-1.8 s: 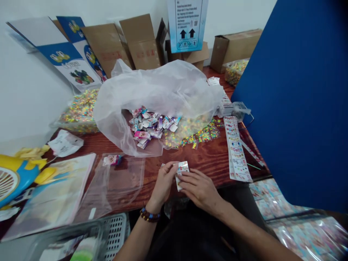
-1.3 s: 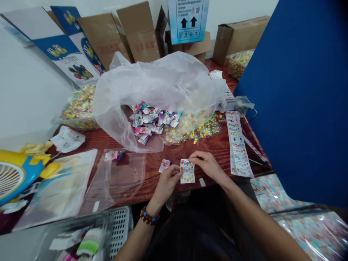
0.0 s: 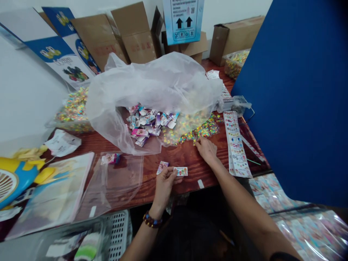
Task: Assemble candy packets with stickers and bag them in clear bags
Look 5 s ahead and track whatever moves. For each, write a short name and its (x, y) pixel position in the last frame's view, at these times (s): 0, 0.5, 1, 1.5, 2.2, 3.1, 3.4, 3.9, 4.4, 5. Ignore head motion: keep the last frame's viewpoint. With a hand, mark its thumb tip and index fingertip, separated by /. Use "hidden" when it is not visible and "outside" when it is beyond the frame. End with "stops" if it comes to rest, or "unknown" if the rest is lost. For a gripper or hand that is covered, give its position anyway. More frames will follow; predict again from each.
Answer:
white printed sticker strip: (181, 172) (180, 173) (177, 164) (186, 164) (198, 153) (208, 150) (207, 151) (195, 159) (188, 162) (185, 166)
small clear candy packet: hidden (183, 173) (177, 165) (186, 166) (199, 155) (209, 152) (208, 152) (196, 159) (190, 162) (188, 166)
small pink carton: hidden hidden hidden hidden hidden (193, 158) (194, 161) (185, 162) (183, 166) (180, 168)
left hand: (179, 171)/(177, 170) (179, 169)/(180, 170) (177, 167)/(175, 164) (144, 138)/(147, 129) (187, 159)/(184, 144) (192, 154)/(191, 156) (196, 167)/(189, 155) (183, 169)/(184, 159) (181, 172)/(184, 161) (178, 174)/(182, 163)
right hand: (197, 142)/(197, 143) (187, 171)/(185, 174) (181, 165)/(181, 168) (190, 165)/(191, 169) (203, 156)/(202, 158) (212, 154)/(211, 155) (211, 154)/(210, 154) (200, 158)/(198, 160) (191, 161)/(188, 164) (189, 165)/(187, 168)

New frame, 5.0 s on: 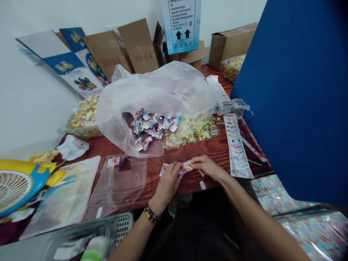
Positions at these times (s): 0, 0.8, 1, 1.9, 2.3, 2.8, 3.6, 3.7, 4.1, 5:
small pink carton: (182, 169) (184, 172) (183, 171) (186, 182) (185, 184) (185, 186) (186, 189) (186, 189) (185, 188) (164, 168)
left hand: (180, 175)/(184, 164) (183, 171)/(182, 163) (182, 172)/(180, 162) (183, 182)/(183, 175) (183, 184)/(181, 178) (184, 184)/(181, 179) (185, 187)/(183, 179) (185, 186)/(182, 176) (183, 186)/(185, 177) (170, 174)/(162, 164)
right hand: (190, 166)/(188, 169) (190, 167)/(184, 168) (191, 167)/(188, 162) (188, 173)/(184, 168) (186, 174)/(183, 174) (186, 176)/(184, 177) (189, 180)/(183, 184) (189, 182)/(182, 184) (189, 182)/(184, 181) (224, 142)/(220, 136)

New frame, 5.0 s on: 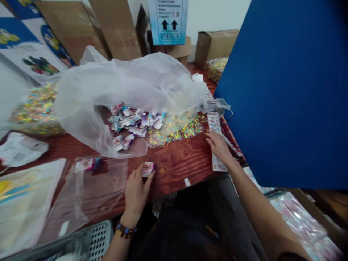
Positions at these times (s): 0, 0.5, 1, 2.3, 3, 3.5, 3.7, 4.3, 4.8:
white printed sticker strip: (216, 141) (216, 141) (220, 142) (172, 173) (169, 173) (170, 174) (168, 175) (169, 172) (175, 165)
small clear candy packet: hidden hidden hidden hidden hidden hidden hidden (169, 172) (174, 165)
left hand: (155, 174)/(146, 164) (149, 173)/(144, 161) (151, 174)/(143, 161) (169, 176)/(171, 172) (168, 172)/(168, 171) (168, 173)/(168, 173) (167, 174)/(167, 172) (166, 169)/(168, 169) (162, 163)/(163, 161)
right hand: (209, 139)/(205, 134) (216, 139)/(214, 135) (222, 136)/(224, 136) (171, 167)/(172, 172) (178, 145)/(177, 145) (181, 151)/(181, 151) (179, 152)/(176, 149) (172, 169)/(173, 172) (177, 165)/(177, 167)

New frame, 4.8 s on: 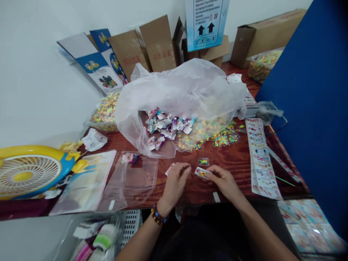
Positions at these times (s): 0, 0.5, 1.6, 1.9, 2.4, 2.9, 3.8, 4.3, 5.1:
white printed sticker strip: (202, 173) (209, 176) (215, 174) (210, 180) (206, 189) (201, 196) hidden hidden hidden
small clear candy packet: (202, 174) (209, 178) (214, 176) (210, 181) (206, 189) (202, 196) hidden hidden hidden
small light blue carton: hidden hidden (199, 182) (199, 184) (202, 193) (197, 198) (197, 192) (197, 195) (196, 197)
left hand: (190, 169)/(191, 167) (156, 132)/(154, 127) (203, 194)/(200, 171) (196, 192)/(197, 176) (198, 200)/(203, 185) (194, 206)/(197, 189) (197, 197)/(200, 182) (197, 201)/(194, 184) (192, 202)/(197, 187)
right hand: (205, 175)/(205, 177) (212, 179)/(211, 180) (219, 178)/(216, 177) (214, 179)/(210, 179) (205, 188)/(203, 190) (202, 196)/(200, 194) (201, 184)/(200, 182) (210, 185)/(206, 183) (204, 194)/(203, 196)

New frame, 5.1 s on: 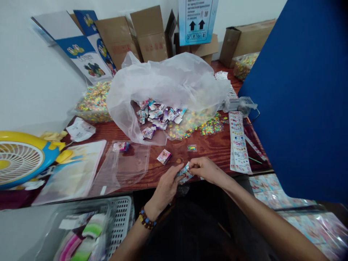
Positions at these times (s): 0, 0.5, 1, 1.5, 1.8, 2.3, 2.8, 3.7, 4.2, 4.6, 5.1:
small pink carton: (164, 157) (164, 157) (164, 157) (164, 157) (164, 157) (164, 157) (164, 157) (164, 157) (167, 160) (150, 158) (121, 160)
small pink carton: (166, 159) (166, 159) (166, 159) (166, 159) (166, 159) (166, 159) (166, 159) (166, 159) (168, 161) (152, 160) (124, 161)
small light blue carton: (184, 174) (183, 175) (181, 170) (182, 175) (183, 177) (185, 179) (185, 179) (163, 156) (164, 157) (147, 155) (117, 157)
left hand: (181, 177)/(185, 165) (180, 178)/(185, 168) (179, 172)/(179, 161) (181, 174)/(182, 167) (182, 175)/(180, 169) (184, 177)/(181, 171) (185, 177)/(185, 168) (165, 166)/(156, 151) (162, 166)/(160, 155) (125, 171)/(112, 158) (108, 168)/(109, 160)
right hand: (191, 171)/(190, 173) (189, 173)/(187, 177) (193, 164)/(189, 163) (187, 169)/(182, 168) (188, 166)/(183, 168) (187, 170)/(185, 171) (190, 173)/(184, 170) (169, 152)/(169, 149) (170, 159)/(161, 152) (152, 160)/(149, 154) (124, 161)/(126, 154)

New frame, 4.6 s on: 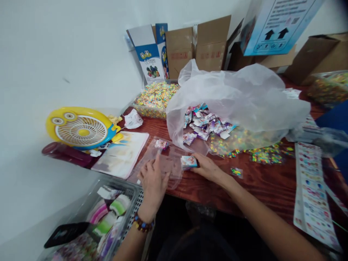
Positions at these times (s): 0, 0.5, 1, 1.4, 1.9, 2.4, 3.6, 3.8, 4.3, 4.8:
small pink carton: (190, 166) (159, 156) hidden hidden hidden hidden hidden hidden hidden hidden
small pink carton: (190, 168) (161, 158) hidden hidden hidden hidden hidden hidden hidden hidden
small clear candy packet: (237, 173) (237, 173) (237, 173) (237, 173) (237, 173) (237, 173) (237, 173) (237, 173) (227, 179) (220, 172)
small light blue carton: (188, 162) (159, 153) (157, 149) stops
white printed sticker strip: hidden hidden hidden (311, 187) (311, 187) (293, 197) (227, 183) (225, 186) (222, 177) (220, 170)
left hand: (167, 171)/(160, 155) (154, 162)/(155, 155) (158, 165)/(157, 158) (174, 168)/(170, 155) (223, 187)/(225, 176) (266, 194)/(265, 179) (226, 179)/(225, 172) (227, 183)/(224, 180) (223, 175)/(219, 172) (223, 171)/(222, 169)
right hand: (193, 169)/(190, 162) (163, 159)/(166, 152) (160, 161)/(165, 153) (303, 172)/(299, 163) (313, 179)/(308, 175) (318, 175)/(315, 178) (228, 182)/(226, 181) (233, 179)/(232, 182) (232, 177)/(234, 181) (225, 173)/(222, 174)

